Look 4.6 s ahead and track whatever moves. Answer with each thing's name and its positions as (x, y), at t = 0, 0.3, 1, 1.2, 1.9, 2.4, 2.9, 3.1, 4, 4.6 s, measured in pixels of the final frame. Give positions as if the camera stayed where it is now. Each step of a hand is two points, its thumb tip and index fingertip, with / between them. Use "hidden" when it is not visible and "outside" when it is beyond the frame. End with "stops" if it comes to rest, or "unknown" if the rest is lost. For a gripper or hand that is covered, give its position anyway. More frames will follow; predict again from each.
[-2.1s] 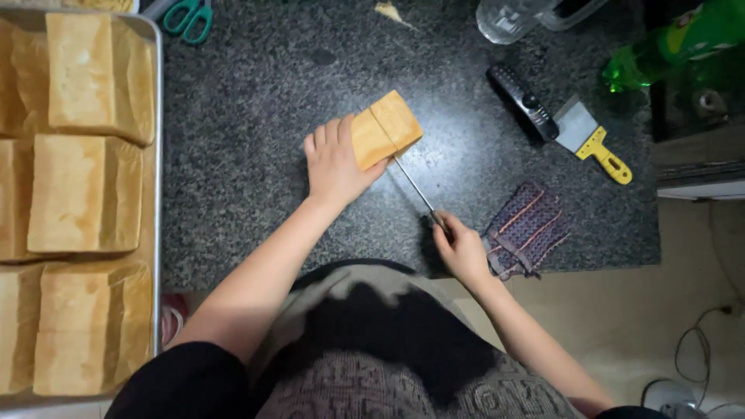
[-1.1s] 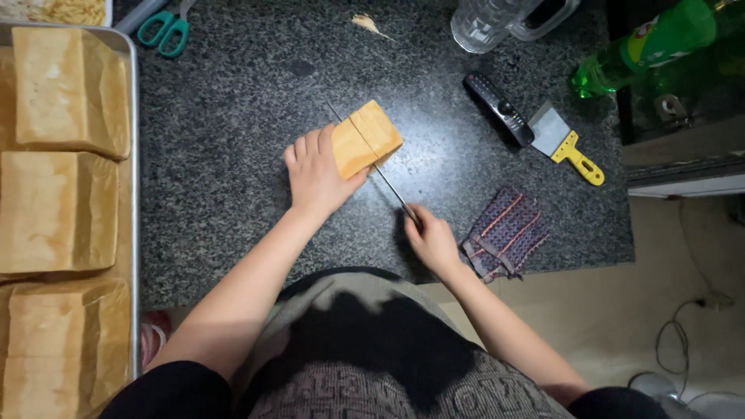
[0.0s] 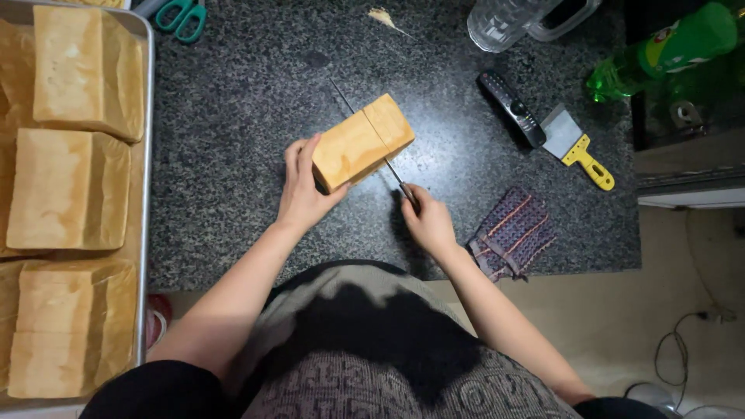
long bread knife with dark handle: (380, 150) (400, 180) (394, 170) (403, 183) (401, 183) (383, 155) (397, 178) (381, 153) (380, 151) (391, 166)
left hand: (345, 187)/(315, 135) (346, 186)/(325, 146) stops
right hand: (404, 201)/(406, 189) (427, 234)/(428, 220) (421, 221)/(421, 207) (431, 236)/(431, 220) (429, 235)/(431, 218) (404, 200)/(407, 181) (422, 227)/(423, 210) (402, 195)/(403, 177) (404, 197)/(406, 181) (417, 216)/(419, 200)

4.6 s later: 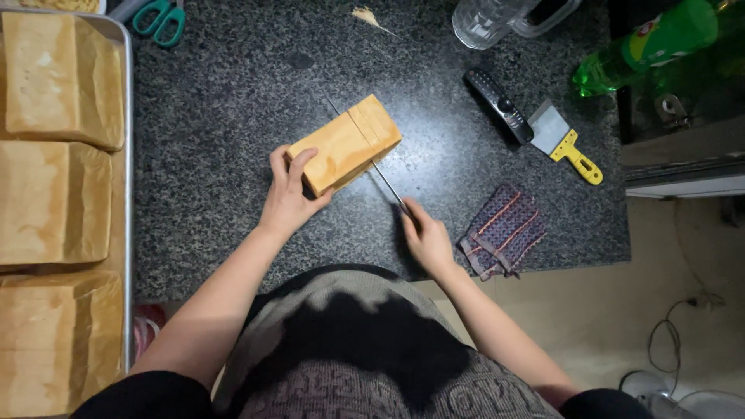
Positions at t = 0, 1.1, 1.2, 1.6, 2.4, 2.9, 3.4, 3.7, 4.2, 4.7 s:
long bread knife with dark handle: (377, 168) (376, 152) (388, 168) (391, 178) (397, 185) (386, 171) (363, 135) (397, 185) (365, 141) (382, 166)
left hand: (329, 194)/(311, 149) (345, 195)/(291, 150) (344, 193)/(289, 148) (339, 189)/(287, 146) (342, 194)/(290, 146) (341, 193)/(290, 146) (341, 194)/(307, 155) stops
right hand: (405, 217)/(406, 201) (409, 203)/(407, 187) (422, 218)/(421, 201) (421, 226)/(421, 209) (426, 238)/(422, 218) (419, 221)/(412, 202) (401, 198)/(394, 178) (426, 234)/(420, 214) (403, 201)/(395, 182) (416, 218)/(406, 199)

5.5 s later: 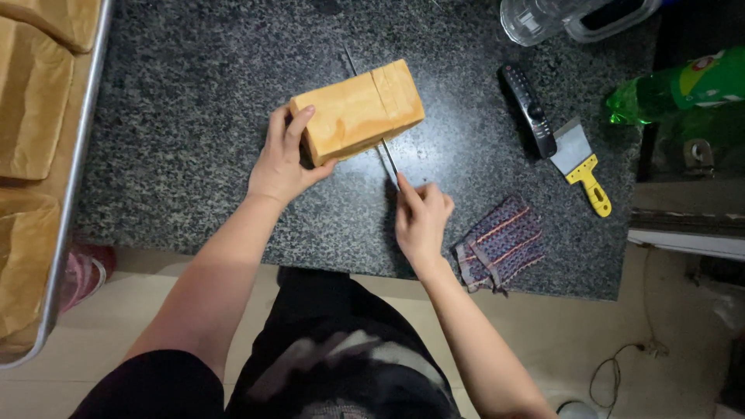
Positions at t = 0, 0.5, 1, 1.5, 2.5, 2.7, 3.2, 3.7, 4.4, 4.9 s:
long bread knife with dark handle: (381, 136) (396, 171) (389, 159) (371, 111) (392, 168) (390, 163) (392, 169) (371, 113) (383, 107) (439, 157)
right hand: (402, 200)/(400, 179) (414, 229)/(411, 206) (409, 218)/(405, 195) (397, 187)/(393, 165) (410, 225)/(408, 203) (408, 219)/(407, 198) (409, 225)/(408, 204) (395, 184)/(392, 163) (402, 185)/(399, 159) (439, 222)/(447, 203)

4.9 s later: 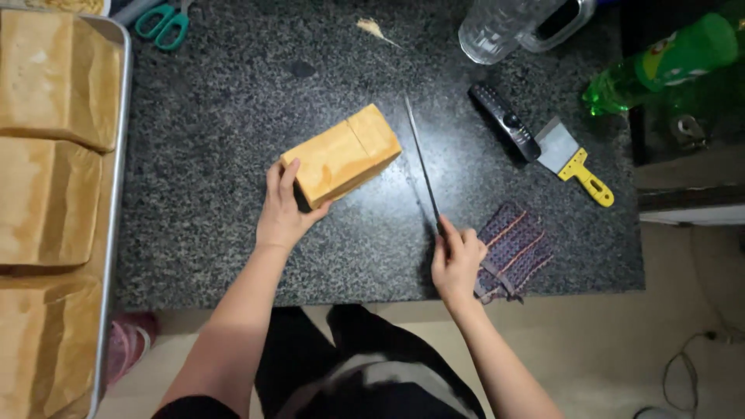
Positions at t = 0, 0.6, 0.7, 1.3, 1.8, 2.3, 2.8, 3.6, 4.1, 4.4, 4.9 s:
long bread knife with dark handle: (426, 178) (403, 169) (393, 168) (378, 179) (385, 193) (351, 144) (379, 191) (370, 182) (376, 190) (351, 148) (388, 203)
left hand: (328, 205)/(294, 162) (351, 192)/(306, 129) (362, 189)/(321, 117) (363, 174)/(333, 119) (360, 175)/(332, 118) (356, 175)/(335, 120) (355, 175)/(330, 119) (353, 175)/(327, 121) (330, 200)/(299, 156) stops
right hand: (439, 238)/(442, 219) (421, 244)/(428, 221) (416, 241)/(421, 219) (410, 238)/(410, 218) (416, 251)/(416, 230) (378, 198)/(376, 176) (411, 252)/(410, 231) (401, 240)/(400, 220) (406, 247)/(406, 228) (381, 203)/(381, 182) (417, 258)/(418, 239)

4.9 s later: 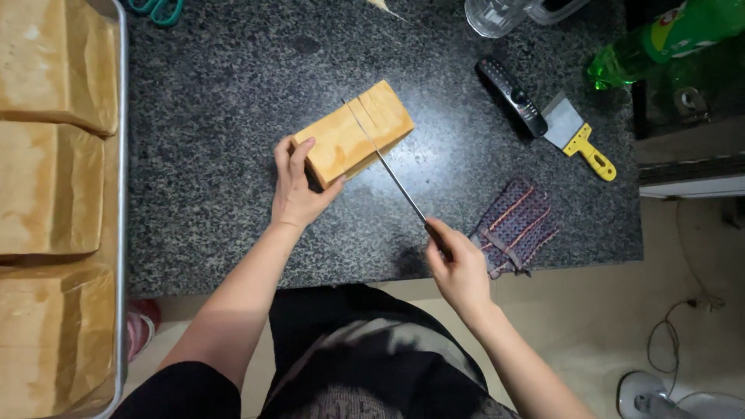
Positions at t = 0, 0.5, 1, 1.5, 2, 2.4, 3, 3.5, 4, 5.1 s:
long bread knife with dark handle: (399, 185) (370, 137) (394, 178) (376, 149) (382, 154) (372, 144) (371, 140) (394, 183) (375, 153) (399, 193)
right hand: (430, 240)/(430, 221) (402, 192)/(400, 169) (425, 237)/(427, 215) (407, 205)/(407, 183) (415, 212)/(412, 189) (403, 207)/(401, 179) (401, 196)/(397, 170) (423, 237)/(425, 215) (399, 204)/(399, 183) (424, 240)/(426, 220)

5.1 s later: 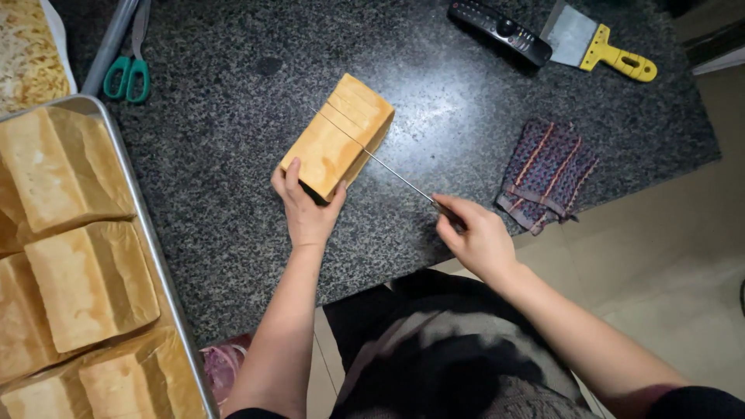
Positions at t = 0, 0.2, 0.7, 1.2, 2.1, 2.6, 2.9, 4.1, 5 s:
long bread knife with dark handle: (398, 176) (378, 161) (379, 163) (365, 151) (361, 148) (391, 170) (367, 151) (359, 145) (377, 157)
right hand: (439, 216)/(436, 195) (421, 203)/(418, 183) (424, 206)/(419, 186) (410, 192)/(405, 171) (407, 188)/(401, 168) (437, 212)/(433, 191) (413, 195)/(410, 174) (405, 187)/(401, 167) (426, 203)/(424, 184)

